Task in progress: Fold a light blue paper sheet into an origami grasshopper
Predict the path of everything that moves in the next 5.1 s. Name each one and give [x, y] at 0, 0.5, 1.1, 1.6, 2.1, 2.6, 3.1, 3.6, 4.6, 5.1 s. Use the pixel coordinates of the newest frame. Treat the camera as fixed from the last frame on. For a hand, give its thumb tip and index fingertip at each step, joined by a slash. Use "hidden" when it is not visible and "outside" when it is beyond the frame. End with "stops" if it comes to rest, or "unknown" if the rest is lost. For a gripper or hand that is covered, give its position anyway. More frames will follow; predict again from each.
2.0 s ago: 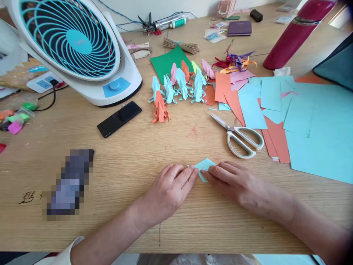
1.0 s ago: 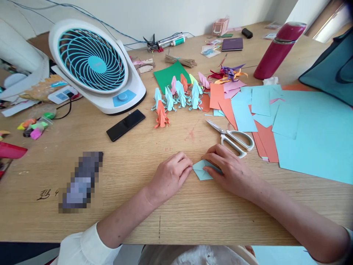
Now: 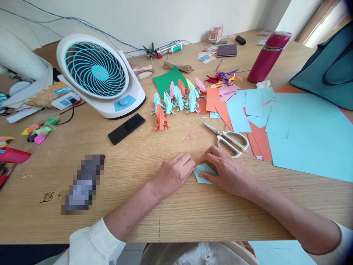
light blue folded origami paper: [203, 172] [208, 162] [211, 159] [207, 161] [207, 163] [208, 162] [210, 163] [211, 156] [205, 162] [204, 164]
left hand: [194, 167]/[192, 169] [199, 155]/[198, 155] [208, 148]/[202, 155] [209, 150]/[202, 156] [209, 152]/[203, 157] [207, 146]/[199, 158] [207, 150]/[206, 154] [212, 150]/[202, 155] [209, 150]/[205, 151] [210, 150]/[208, 153]
right hand: [202, 173]/[201, 167] [206, 162]/[208, 161] [207, 164]/[206, 170] [204, 163]/[206, 172] [204, 162]/[208, 175] [205, 160]/[204, 173] [211, 164]/[206, 166] [205, 163]/[216, 160] [200, 165]/[206, 166] [200, 167]/[204, 167]

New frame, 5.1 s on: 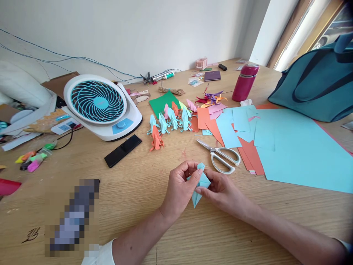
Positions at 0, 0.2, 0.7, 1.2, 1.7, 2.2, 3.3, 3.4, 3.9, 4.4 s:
light blue folded origami paper: [200, 184] [198, 187] [200, 193] [201, 191] [200, 193] [201, 192] [199, 181] [200, 185] [208, 182] [207, 182]
left hand: [204, 169]/[202, 172] [202, 169]/[202, 171] [209, 175]/[211, 182] [209, 178]/[211, 187] [209, 180]/[211, 187] [209, 179]/[211, 186] [203, 168]/[203, 170] [204, 168]/[203, 170] [197, 161]/[197, 168] [197, 166]/[195, 172]
right hand: [195, 188]/[200, 187] [203, 176]/[202, 175] [207, 168]/[208, 173] [206, 171]/[209, 175] [206, 171]/[209, 175] [205, 171]/[209, 175] [198, 183]/[198, 184] [198, 180]/[201, 184] [204, 176]/[203, 179] [205, 179]/[203, 181]

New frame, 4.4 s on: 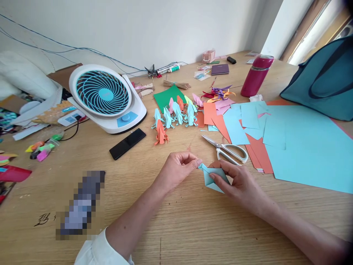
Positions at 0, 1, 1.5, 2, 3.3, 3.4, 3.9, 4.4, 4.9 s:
light blue folded origami paper: [213, 178] [215, 178] [214, 179] [212, 180] [223, 179] [225, 181] [206, 174] [210, 170] [208, 170]
left hand: [203, 161]/[201, 167] [197, 154]/[199, 165] [199, 160]/[197, 168] [201, 161]/[199, 168] [208, 163]/[211, 157] [215, 169]/[213, 169] [202, 163]/[198, 168] [211, 167]/[204, 163] [212, 168]/[208, 169]
right hand: [211, 175]/[208, 176] [211, 171]/[209, 173] [211, 174]/[208, 175] [210, 174]/[209, 177] [217, 166]/[212, 166] [216, 169]/[212, 173] [210, 171]/[208, 173] [213, 168]/[214, 173] [213, 167]/[214, 170]

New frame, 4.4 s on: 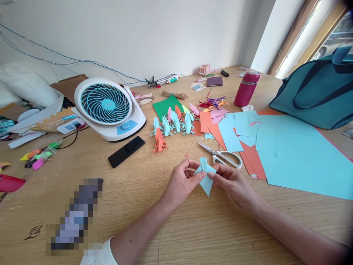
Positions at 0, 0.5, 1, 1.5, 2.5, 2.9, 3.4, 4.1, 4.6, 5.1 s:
light blue folded origami paper: [206, 177] [205, 177] [201, 179] [188, 169] [188, 172] [187, 175] [189, 178] [189, 173] [190, 178] [193, 180]
left hand: [208, 173]/[201, 170] [208, 174]/[205, 175] [205, 175]/[202, 180] [188, 167]/[187, 169] [187, 165]/[188, 172] [186, 165]/[187, 176] [187, 168]/[187, 181] [190, 171]/[192, 167] [188, 176]/[191, 153] [189, 173]/[194, 167]
right hand: [209, 174]/[210, 179] [209, 173]/[210, 176] [204, 178]/[207, 181] [196, 168]/[195, 174] [201, 172]/[199, 166] [199, 184]/[187, 177] [199, 186]/[197, 189] [202, 182]/[198, 185] [202, 185]/[197, 187] [195, 191]/[194, 165]

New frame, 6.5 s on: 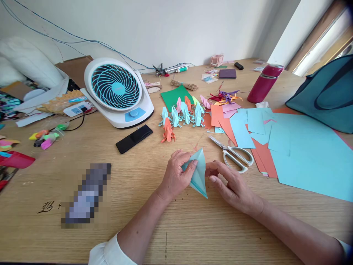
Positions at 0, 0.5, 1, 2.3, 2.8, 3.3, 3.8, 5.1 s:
light blue folded origami paper: [199, 172] [203, 192] [199, 195] [204, 188] [202, 185] [201, 182] [203, 179] [198, 180]
left hand: [196, 160]/[196, 168] [207, 178]/[212, 182] [200, 184]/[205, 188] [207, 182]/[211, 181] [206, 178]/[204, 179] [205, 176]/[203, 177] [207, 173]/[205, 172] [192, 157]/[197, 158]
right hand: [210, 178]/[204, 174] [216, 175]/[207, 162] [222, 178]/[212, 185] [212, 176]/[212, 170] [221, 172]/[218, 176] [221, 165]/[214, 159] [213, 171]/[209, 164] [203, 180]/[199, 173]

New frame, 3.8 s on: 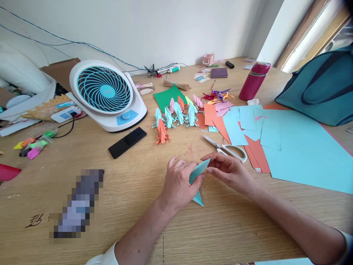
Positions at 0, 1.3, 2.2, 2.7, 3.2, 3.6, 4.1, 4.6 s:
light blue folded origami paper: [197, 179] [193, 180] [188, 198] [187, 200] [187, 200] [186, 201] [186, 200] [190, 188]
left hand: [202, 173]/[200, 172] [185, 158]/[191, 158] [198, 166]/[198, 164] [205, 174]/[200, 173] [204, 173]/[202, 172] [203, 172]/[202, 172] [201, 174]/[203, 173] [199, 172]/[201, 170]
right hand: [207, 170]/[203, 164] [198, 181]/[194, 174] [205, 168]/[202, 164] [204, 169]/[203, 169] stops

